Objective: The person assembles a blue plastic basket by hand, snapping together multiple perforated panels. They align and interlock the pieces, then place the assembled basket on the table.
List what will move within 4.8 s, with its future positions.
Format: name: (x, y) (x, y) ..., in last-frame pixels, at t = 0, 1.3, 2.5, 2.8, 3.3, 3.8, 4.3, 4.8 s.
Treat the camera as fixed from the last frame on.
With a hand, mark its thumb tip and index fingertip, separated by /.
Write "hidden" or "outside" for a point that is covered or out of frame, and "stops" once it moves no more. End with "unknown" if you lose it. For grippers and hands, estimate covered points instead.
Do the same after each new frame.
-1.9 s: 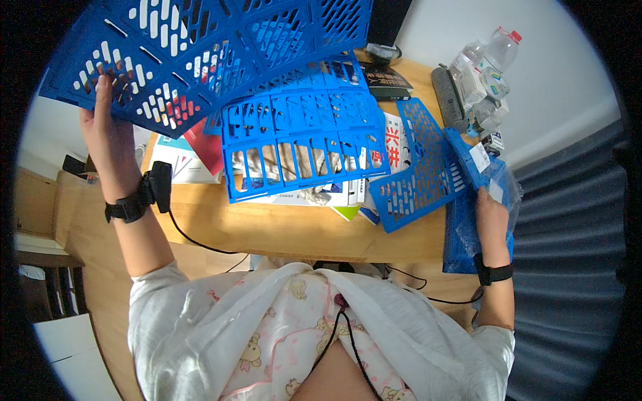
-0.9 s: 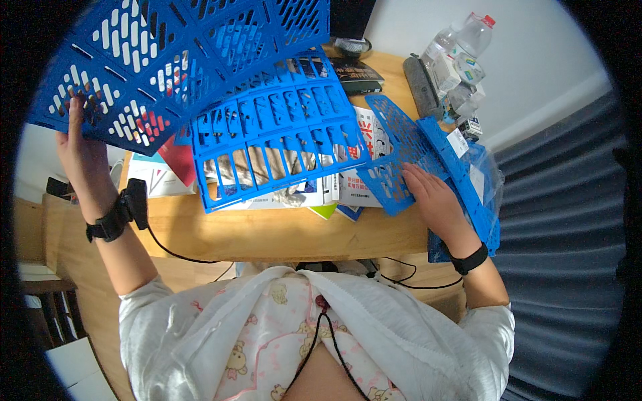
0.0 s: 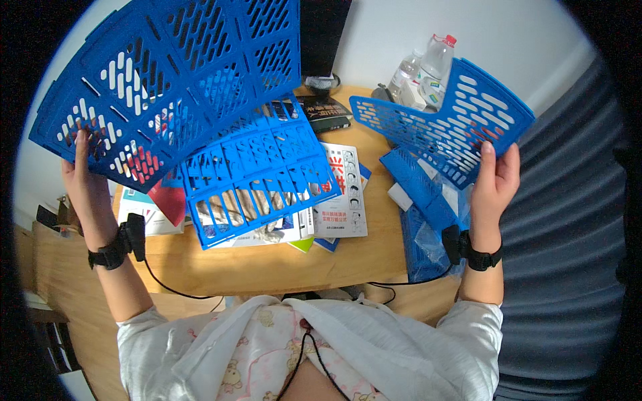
large blue panel with diamond perforations: (181, 80) (200, 110) (111, 113) (111, 117) (118, 108) (69, 102) (104, 88) (193, 102)
blue slotted grid panel: (256, 168) (256, 168) (256, 168) (256, 168) (246, 143) (248, 99) (350, 12) outside
blue L-shaped divider panel: (456, 130) (469, 101) (376, 205) (384, 223) stops
left hand: (82, 135)/(83, 123) (101, 166)/(88, 169) (50, 184)/(45, 174) (49, 191)/(45, 181) (54, 190)/(48, 180) unknown
right hand: (487, 144)/(486, 132) (491, 158)/(499, 134) (384, 243)/(372, 226) (346, 152)/(339, 134) (298, 111)/(298, 114) (343, 72)/(334, 70) (477, 71)/(474, 55) (548, 86)/(550, 73)

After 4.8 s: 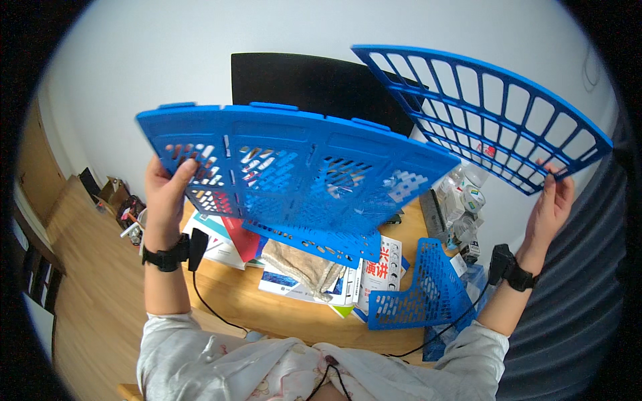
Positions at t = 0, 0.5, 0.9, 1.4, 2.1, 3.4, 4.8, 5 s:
large blue panel with diamond perforations: (306, 170) (346, 223) (354, 212) (304, 178) (248, 157) (327, 172) (320, 176) (319, 173)
blue slotted grid panel: (487, 120) (389, 98) (384, 91) (420, 77) (415, 120) (389, 54) (291, 57) (289, 56)
left hand: (187, 160)/(183, 147) (259, 166)/(263, 153) (262, 160)/(268, 149) (207, 157)/(211, 151) (159, 160)/(162, 153) (240, 152)/(239, 140) (272, 134)/(266, 118) (272, 136)/(267, 122)
right hand: (550, 177)/(552, 165) (465, 143)/(466, 134) (450, 151)/(451, 142) (461, 139)/(463, 134) (468, 146)/(469, 142) (480, 115)/(477, 98) (398, 135)/(389, 116) (397, 132)/(387, 115)

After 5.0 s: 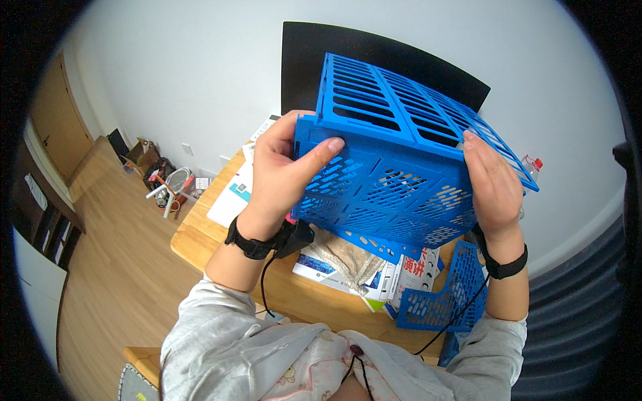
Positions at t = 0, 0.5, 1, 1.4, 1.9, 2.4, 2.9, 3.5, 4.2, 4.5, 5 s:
large blue panel with diamond perforations: (386, 195) (387, 196) (386, 194) (383, 192) (370, 193) (366, 194) (367, 203) (370, 209) (378, 205) (378, 206) (372, 203)
blue slotted grid panel: (423, 112) (415, 121) (411, 114) (408, 105) (401, 104) (372, 147) (400, 98) (401, 102) (412, 104) (407, 109) (395, 120)
left hand: (340, 144)/(333, 122) (338, 149)/(332, 122) (339, 142)/(314, 101) (331, 146)/(319, 125) (335, 148)/(321, 121) (346, 170)/(300, 113) (335, 166)/(278, 114) (337, 180)/(323, 160) (353, 189)/(314, 149) (353, 193)/(305, 149) (346, 188)/(328, 162)
right hand: (468, 160)/(466, 144) (462, 166)/(456, 146) (460, 169)/(455, 146) (455, 174)/(449, 151) (383, 166)/(369, 137) (390, 179)/(382, 146) (387, 178)/(369, 165) (400, 178)/(387, 161) (402, 185)/(374, 160) (401, 188)/(370, 164) (400, 188)/(379, 162)

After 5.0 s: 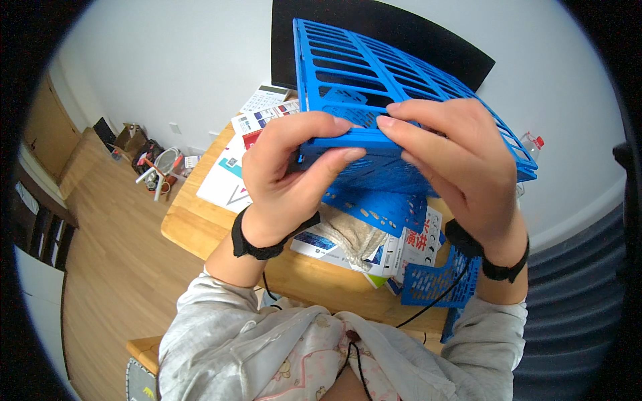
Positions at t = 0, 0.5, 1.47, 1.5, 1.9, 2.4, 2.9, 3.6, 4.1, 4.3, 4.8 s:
large blue panel with diamond perforations: (386, 172) (383, 169) (416, 175) (419, 176) (441, 215) (426, 219) (404, 202) (410, 184) (401, 178) stops
blue slotted grid panel: (411, 80) (415, 101) (420, 94) (423, 92) (451, 122) (469, 123) (461, 120) (460, 155) (467, 144) (462, 140) (456, 135)
left hand: (355, 157)/(336, 126) (354, 154)/(328, 119) (368, 153)/(349, 117) (367, 159)/(348, 122) (282, 180)/(209, 138) (369, 251)/(388, 244) (367, 219)/(380, 224) (367, 207)/(390, 199) (362, 200)/(360, 182) (363, 198)/(362, 186) (360, 197)/(345, 172)
right hand: (416, 156)/(394, 127) (408, 166)/(406, 137) (479, 170)/(459, 135) (484, 176)/(464, 140) (516, 234)/(509, 164) (484, 184)/(483, 128) (430, 178)/(456, 140) (427, 170)/(443, 160) (434, 153)/(469, 150) (420, 145)/(464, 145) (416, 138)/(457, 137)

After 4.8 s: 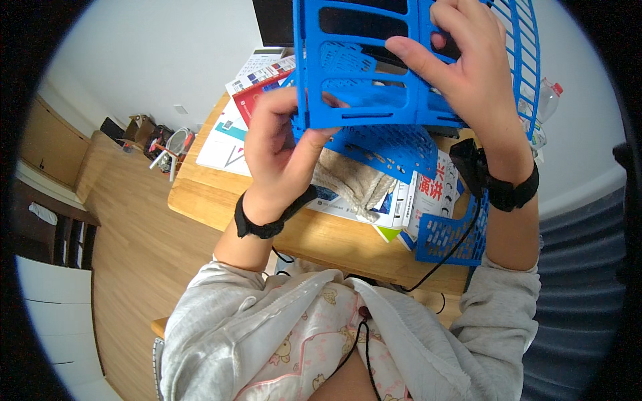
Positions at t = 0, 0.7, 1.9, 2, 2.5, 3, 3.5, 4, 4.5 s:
large blue panel with diamond perforations: (379, 95) (374, 93) (356, 91) (354, 90) (353, 86) (357, 82) (356, 74) (357, 68) (341, 70)
blue slotted grid panel: (441, 42) (430, 37) (425, 31) (424, 30) (421, 27) (424, 24) (423, 18) (424, 8) (408, 6)
left hand: (337, 126)/(311, 98) (327, 123)/(281, 86) (305, 115)/(301, 105) (304, 115)/(299, 105) (307, 114)/(293, 103) (306, 112)/(289, 88) (302, 111)/(263, 78) (292, 99)/(286, 82) (279, 102)/(274, 84)
right hand: (389, 49)/(446, 48) (379, 50)/(432, 46) (365, 47)/(411, 37) (365, 44)/(409, 34) (363, 39)/(404, 30) (366, 32)/(408, 26) (372, 23)/(411, 20) outside/(415, 4) outside/(394, 7)

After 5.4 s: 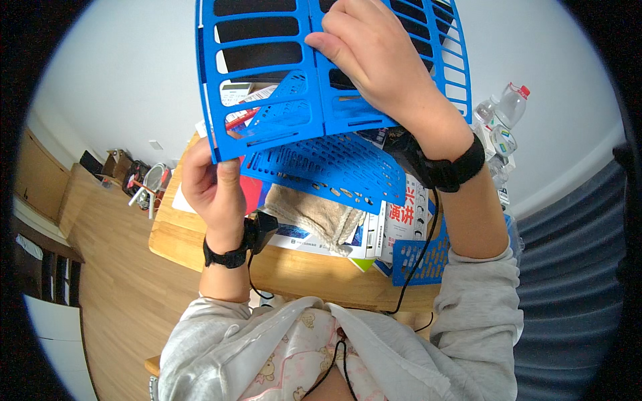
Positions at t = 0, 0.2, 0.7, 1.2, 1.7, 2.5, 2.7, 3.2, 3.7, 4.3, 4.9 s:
large blue panel with diamond perforations: (291, 113) (290, 113) (291, 112) (289, 113) (283, 112) (293, 115) (298, 127) (317, 131) (295, 133) (289, 115) (282, 109)
blue slotted grid panel: (353, 42) (350, 39) (350, 33) (347, 34) (338, 32) (351, 34) (353, 48) (346, 60) (347, 56) (357, 38) (341, 28)
left hand: (230, 159)/(226, 142) (228, 156)/(225, 140) (236, 153)/(228, 138) (242, 153)/(231, 138) (240, 155)/(231, 138) (249, 160)/(211, 130) (253, 169)/(205, 139) (229, 174)/(190, 148) (254, 171)/(219, 136) (240, 160)/(206, 145) (237, 157)/(211, 141)
right hand: (312, 39)/(338, 42) (310, 37)/(336, 38) (310, 35)/(337, 35) (310, 36)/(336, 33) (303, 38)/(331, 36) (313, 46)/(334, 40) (316, 59)/(338, 50) (297, 75)/(321, 66) (319, 62)/(340, 58) (329, 46)/(342, 36) (317, 36)/(336, 31)

